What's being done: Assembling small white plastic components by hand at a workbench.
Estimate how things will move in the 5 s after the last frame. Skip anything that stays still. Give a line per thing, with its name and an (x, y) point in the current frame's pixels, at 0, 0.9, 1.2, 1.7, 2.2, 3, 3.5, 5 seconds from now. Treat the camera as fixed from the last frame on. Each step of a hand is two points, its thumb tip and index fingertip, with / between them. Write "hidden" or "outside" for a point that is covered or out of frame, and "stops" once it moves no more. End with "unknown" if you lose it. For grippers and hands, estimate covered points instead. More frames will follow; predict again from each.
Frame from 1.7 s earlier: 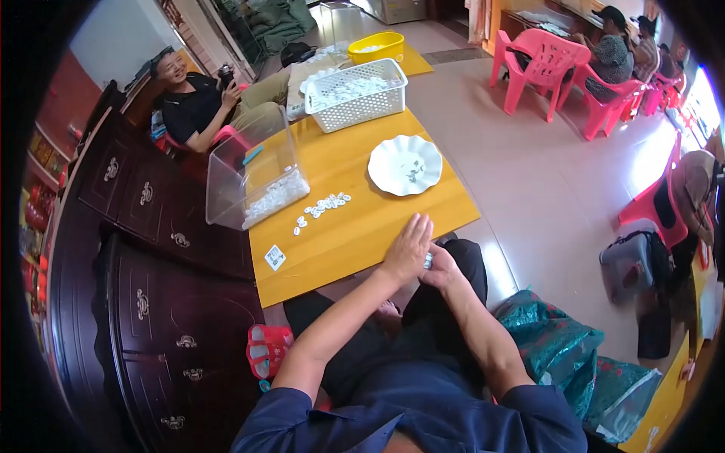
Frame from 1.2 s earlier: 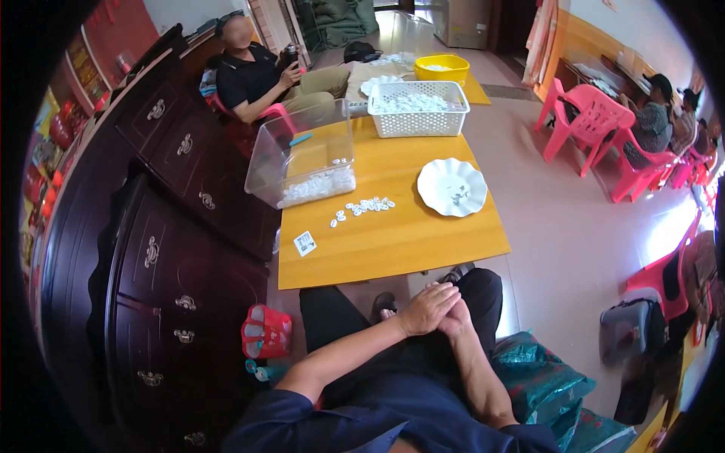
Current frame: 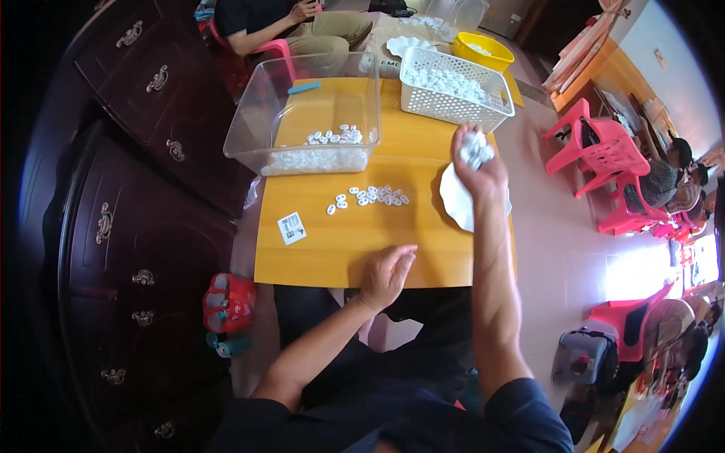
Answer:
white scalloped plate: (467, 198) (467, 198) (467, 198) (467, 198) (471, 209) (457, 205) (469, 195) (467, 172)
bunch of small metal pins: (485, 208) (485, 208) (485, 208) (485, 208) (471, 222) (437, 232) hidden (409, 223)
left hand: (410, 254)/(413, 249) (419, 272)/(420, 265) (418, 268)/(420, 264) (415, 259)/(418, 251) (439, 255)/(412, 203) (444, 242)/(419, 196) (436, 231)/(417, 195) (409, 267)/(403, 229)
right hand: (481, 137)/(478, 126) (454, 88)/(455, 85) (477, 84)/(483, 85) (499, 194)/(511, 183) (501, 212)/(501, 210) (481, 215)/(490, 213) (494, 210)/(500, 208) (440, 249)/(444, 236)

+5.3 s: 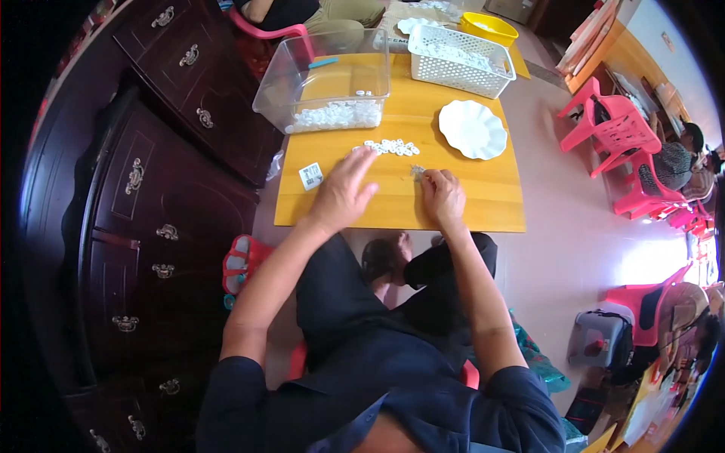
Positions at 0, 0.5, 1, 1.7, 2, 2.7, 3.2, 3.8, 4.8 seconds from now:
handful of white plastic pieces: hidden hidden hidden (319, 77) (347, 100) (391, 178) (381, 179) stops
left hand: (373, 185)/(372, 152) (316, 92)/(308, 89) (338, 126)/(333, 122) (327, 86)/(321, 87) (359, 110)/(358, 107) (397, 189)/(393, 164) (371, 188)/(367, 168) (380, 215)/(380, 201) (388, 206)/(391, 193)
right hand: (426, 180)/(427, 176) (418, 194)/(416, 184) (394, 190)/(390, 181) (396, 183)/(391, 173) (424, 175)/(423, 168) (397, 216)/(398, 203) (408, 212)/(410, 202) outside (425, 416)/(423, 401)

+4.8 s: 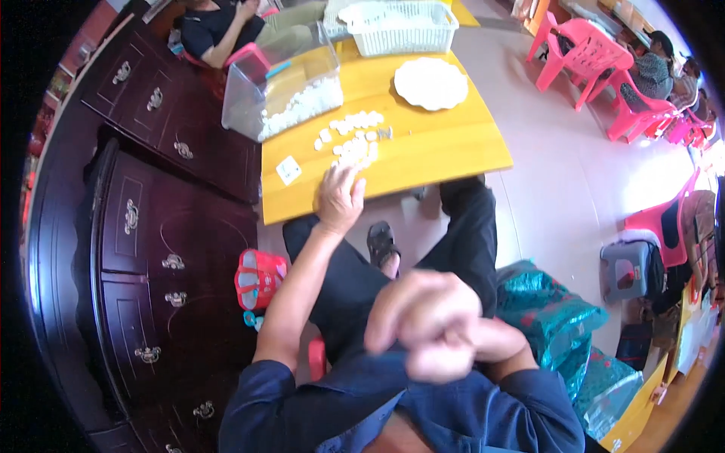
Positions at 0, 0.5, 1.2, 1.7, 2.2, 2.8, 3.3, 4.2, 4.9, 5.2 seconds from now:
small white oval plastic piece: hidden hidden hidden hidden hidden hidden (423, 205) (426, 240) stops
left hand: (363, 180)/(362, 167) (386, 172)/(383, 154) (398, 165)/(393, 146) (396, 200)/(395, 193) (379, 224)/(377, 222) (373, 225)/(372, 223) (387, 217)/(387, 212) (417, 239)/(418, 230) stops
right hand: (413, 367)/(402, 346) (404, 239)/(405, 240) (404, 242)/(404, 241) (419, 205)/(422, 206) (379, 148)/(378, 144) (381, 148)/(385, 142) (424, 200)/(424, 200) (429, 239)/(428, 235) (426, 241)/(425, 237) (424, 241)/(423, 239)

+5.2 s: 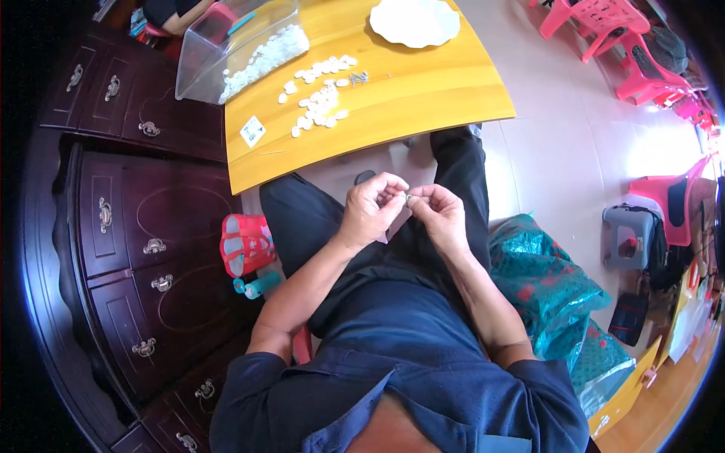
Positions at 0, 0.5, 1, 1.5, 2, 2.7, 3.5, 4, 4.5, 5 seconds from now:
small white oval plastic piece: (409, 199) (417, 193) (415, 188) (434, 177) (437, 175) (435, 180) (424, 188) (420, 190) (417, 192) (413, 195)
small white oval plastic piece: hidden hidden hidden (409, 170) (422, 195) (437, 226) (407, 186) (407, 185) (411, 190) (410, 195)
small metal pin: (406, 196) (410, 189) (419, 180) (428, 172) hidden hidden (417, 185) (413, 188) hidden hidden
left hand: (401, 196)/(404, 188) (388, 175)/(390, 161) (336, 121)/(336, 113) (401, 171)/(404, 168) (442, 217)/(442, 213) (433, 230)/(438, 219) (405, 194)/(408, 177) (405, 193)/(407, 176) (408, 197)/(412, 181) (414, 207)/(417, 182)
right hand: (411, 198)/(410, 196) (419, 191)/(418, 186) (418, 189)/(417, 185) (433, 177)/(431, 174) (440, 176)/(438, 171) (439, 179)/(437, 175) (427, 187)/(427, 182) (424, 189)/(423, 184) (421, 190)/(418, 187) (416, 192)/(409, 194)

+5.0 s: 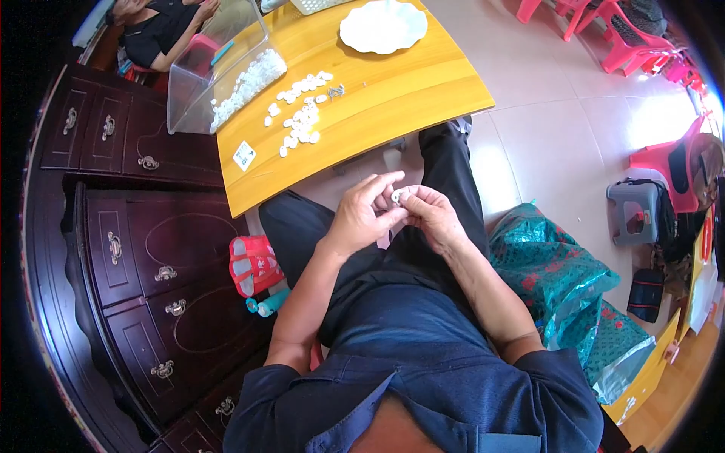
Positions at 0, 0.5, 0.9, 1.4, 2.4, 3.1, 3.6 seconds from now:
small white oval plastic piece: (400, 197) (402, 196) (402, 197) (405, 193) (389, 99) stops
small white oval plastic piece: (397, 197) (401, 196) (401, 197) (404, 193) (389, 99) stops
left hand: (403, 209)/(402, 184) (406, 203)/(403, 186) (407, 200)/(406, 188) (409, 198)/(408, 184) (371, 99)/(364, 83) (347, 108)/(346, 93) (327, 112)/(329, 100)
right hand: (403, 194)/(398, 197) (413, 187)/(405, 195) (412, 189)/(404, 198) (415, 186)/(403, 195) (421, 183)/(406, 188) (425, 182)/(411, 187) (421, 185)/(408, 192)

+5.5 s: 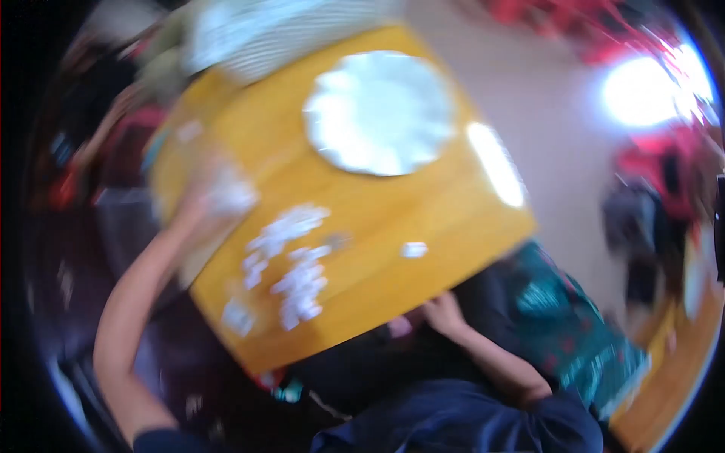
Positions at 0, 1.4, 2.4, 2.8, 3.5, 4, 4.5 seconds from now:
handful of white plastic pieces: (230, 195) (368, 326) (518, 277) (540, 277) (670, 228) (679, 238) hidden
left hand: (229, 198)/(233, 169) (383, 306)/(376, 285) (600, 337)/(607, 279) (563, 304)/(587, 286) (538, 305)/(538, 291) (437, 321)/(439, 310) (372, 342)/(372, 327)
right hand: (416, 294)/(413, 295) (468, 291)/(422, 301) (544, 243)/(542, 237) (565, 240)/(563, 242) (680, 232)/(687, 234) (690, 245)/(689, 237) (684, 183)/(678, 176)

